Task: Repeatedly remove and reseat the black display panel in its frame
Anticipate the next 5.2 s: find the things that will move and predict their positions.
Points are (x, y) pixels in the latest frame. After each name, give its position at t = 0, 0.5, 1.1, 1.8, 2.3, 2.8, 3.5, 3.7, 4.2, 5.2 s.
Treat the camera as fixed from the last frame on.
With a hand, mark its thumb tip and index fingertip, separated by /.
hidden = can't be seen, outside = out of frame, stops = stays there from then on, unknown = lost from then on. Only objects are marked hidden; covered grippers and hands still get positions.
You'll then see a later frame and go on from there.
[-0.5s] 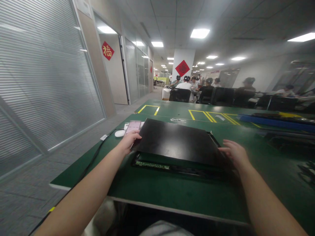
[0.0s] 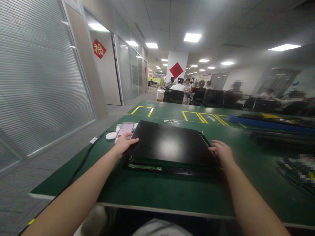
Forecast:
left hand: (142, 140)/(135, 135) (141, 140)/(135, 135) (140, 138)/(135, 134) (139, 139)/(135, 134) (142, 142)/(139, 138) (144, 143)/(140, 140) (141, 141)/(142, 137) (142, 140)/(144, 136) (143, 139)/(145, 132) (142, 139)/(139, 133)

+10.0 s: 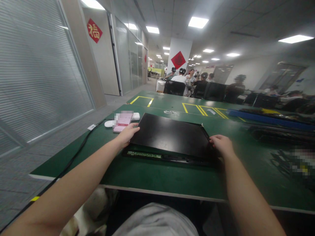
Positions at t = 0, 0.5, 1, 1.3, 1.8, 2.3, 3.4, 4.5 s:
left hand: (141, 129)/(142, 124) (142, 130)/(141, 126) (144, 135)/(141, 132) (142, 137)/(140, 133) (140, 136)/(141, 133) (144, 145)/(147, 135) (140, 151)/(150, 141) (143, 139)/(145, 136)
right hand: (211, 139)/(209, 140) (211, 139)/(210, 140) (212, 139)/(210, 139) (212, 139)/(210, 139) (212, 139)/(211, 139) (211, 139)/(208, 138) (205, 141)/(201, 140) (205, 141)/(202, 135)

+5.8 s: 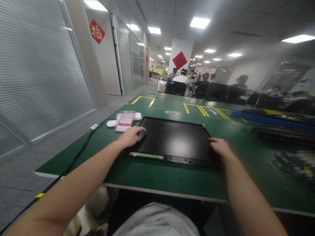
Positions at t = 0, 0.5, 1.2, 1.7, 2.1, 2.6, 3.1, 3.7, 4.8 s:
left hand: (135, 136)/(146, 132) (134, 136)/(144, 132) (135, 136)/(143, 130) (139, 133)/(143, 124) (140, 129)/(140, 121) (142, 129)/(140, 124) (141, 129)/(142, 127) (143, 132)/(141, 128) (147, 130)/(147, 122)
right hand: (212, 144)/(208, 140) (212, 146)/(208, 140) (214, 146)/(208, 141) (213, 146)/(209, 141) (213, 147)/(209, 142) (212, 146)/(208, 144) (213, 148)/(209, 147) (214, 146)/(210, 146) (210, 144)/(208, 142)

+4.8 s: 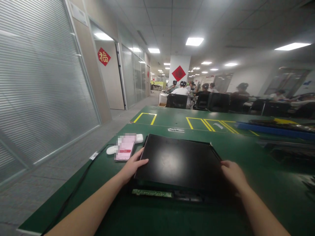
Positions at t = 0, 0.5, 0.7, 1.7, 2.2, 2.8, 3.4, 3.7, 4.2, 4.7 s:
black display panel: (179, 162) (179, 160) (178, 160) (204, 149) (223, 151) (245, 154) (243, 150) (242, 149) stops
left hand: (150, 159)/(149, 146) (149, 159)/(148, 145) (149, 159)/(148, 144) (145, 154)/(148, 149) (148, 163)/(148, 153) (148, 163)/(148, 150) (150, 159)/(151, 158) (148, 163)/(151, 156) (151, 165)/(152, 156) (151, 165)/(151, 154)
right hand: (222, 167)/(218, 163) (222, 166)/(218, 164) (222, 164)/(220, 161) (248, 160)/(246, 154) unknown

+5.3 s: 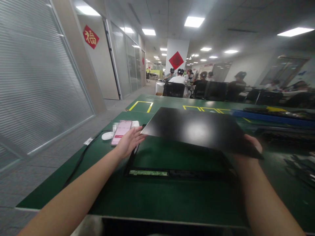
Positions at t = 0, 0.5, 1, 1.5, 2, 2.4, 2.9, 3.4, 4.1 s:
black display panel: (197, 128) (170, 134) (172, 138) (174, 141) (174, 143) stops
left hand: (137, 128)/(144, 127) (133, 130)/(138, 124) (140, 136)/(143, 128) (143, 139)/(144, 132) (144, 139)/(144, 132) (144, 141)/(144, 135) stops
right hand: (244, 136)/(241, 131) (216, 142)/(212, 140) (218, 143)/(215, 142) (220, 144)/(217, 141) (221, 145)/(219, 143) (221, 146)/(218, 144) stops

